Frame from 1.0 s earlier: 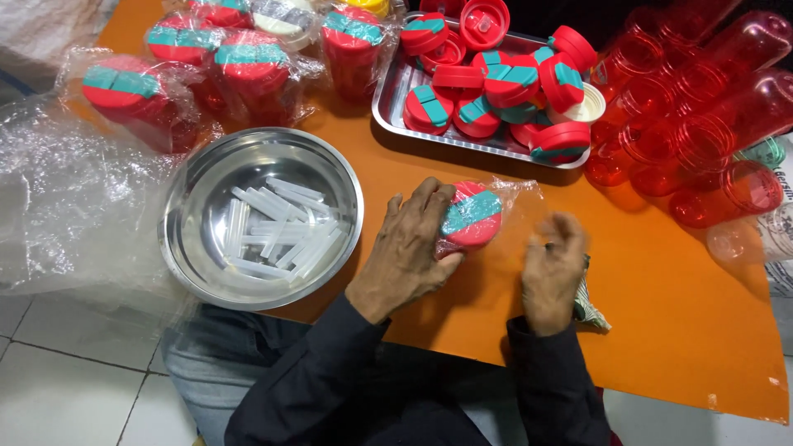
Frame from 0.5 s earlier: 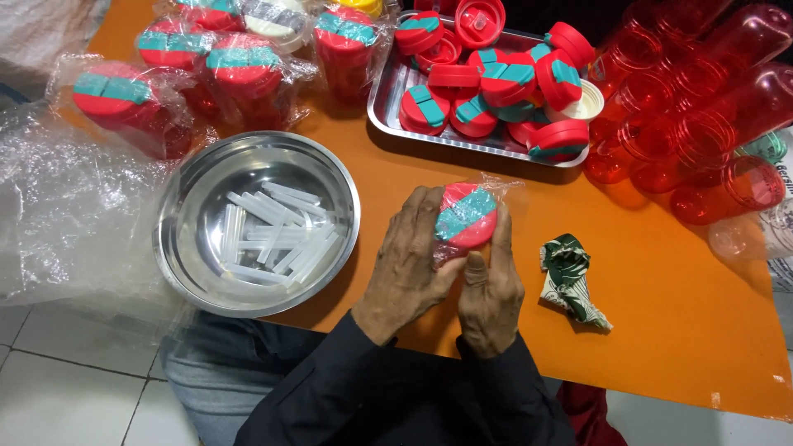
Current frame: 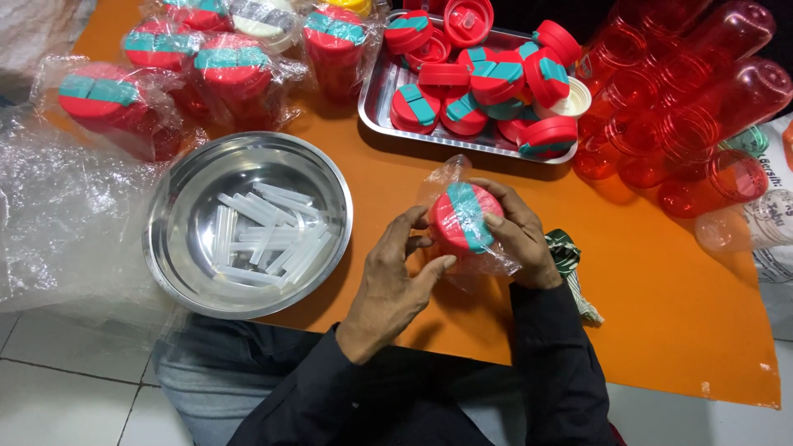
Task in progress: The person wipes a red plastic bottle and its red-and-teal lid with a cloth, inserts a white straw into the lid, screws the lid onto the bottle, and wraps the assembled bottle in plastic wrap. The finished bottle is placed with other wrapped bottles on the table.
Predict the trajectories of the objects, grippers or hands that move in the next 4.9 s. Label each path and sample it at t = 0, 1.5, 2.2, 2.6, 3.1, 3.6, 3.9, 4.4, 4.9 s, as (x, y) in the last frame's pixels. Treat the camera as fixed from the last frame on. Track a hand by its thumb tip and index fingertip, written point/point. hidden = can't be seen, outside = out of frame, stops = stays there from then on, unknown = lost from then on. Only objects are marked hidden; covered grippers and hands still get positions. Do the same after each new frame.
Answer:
plastic-wrapped red bottle with red-and-teal lid: (465, 224) (467, 234) (455, 233) (402, 130) (322, 90) (326, 100) stops
left hand: (455, 259)/(430, 202) (479, 277)/(466, 188) (456, 251)/(438, 195) (392, 120)/(378, 93) (307, 65)/(302, 52) (310, 83)/(309, 69) (308, 84)/(306, 69) (303, 76)/(302, 65) (252, 131)/(255, 51)
right hand: (485, 222)/(472, 180) (445, 266)/(468, 190) (447, 263)/(463, 195) (384, 163)/(413, 86) (308, 117)/(327, 45) (319, 127)/(332, 67) (322, 130)/(332, 65) (325, 127)/(330, 67) (347, 146)/(322, 63)

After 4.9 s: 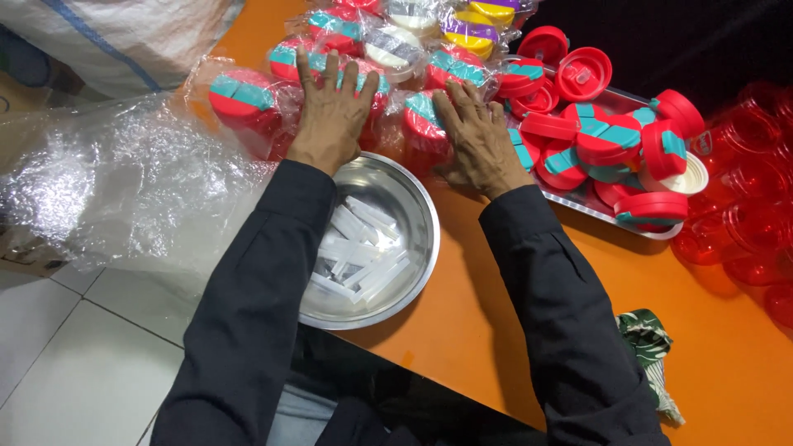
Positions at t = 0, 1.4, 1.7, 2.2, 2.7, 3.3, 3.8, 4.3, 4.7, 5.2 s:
left hand: (350, 143)/(374, 72) (367, 136)/(386, 60) (363, 77)/(359, 23) (293, 59)/(288, 59) (302, 51)/(285, 41) (437, 141)/(450, 108) (435, 150)/(439, 121) (436, 146)/(440, 121) (436, 146)/(439, 122) (427, 146)/(443, 118)
right hand: (436, 174)/(436, 94) (438, 168)/(436, 93) (437, 169)/(436, 93) (435, 168)/(435, 95) (430, 165)/(434, 92) (433, 154)/(436, 86) (483, 183)/(498, 150) (488, 189)/(483, 172) (487, 177)/(484, 174) (470, 179)/(481, 166)

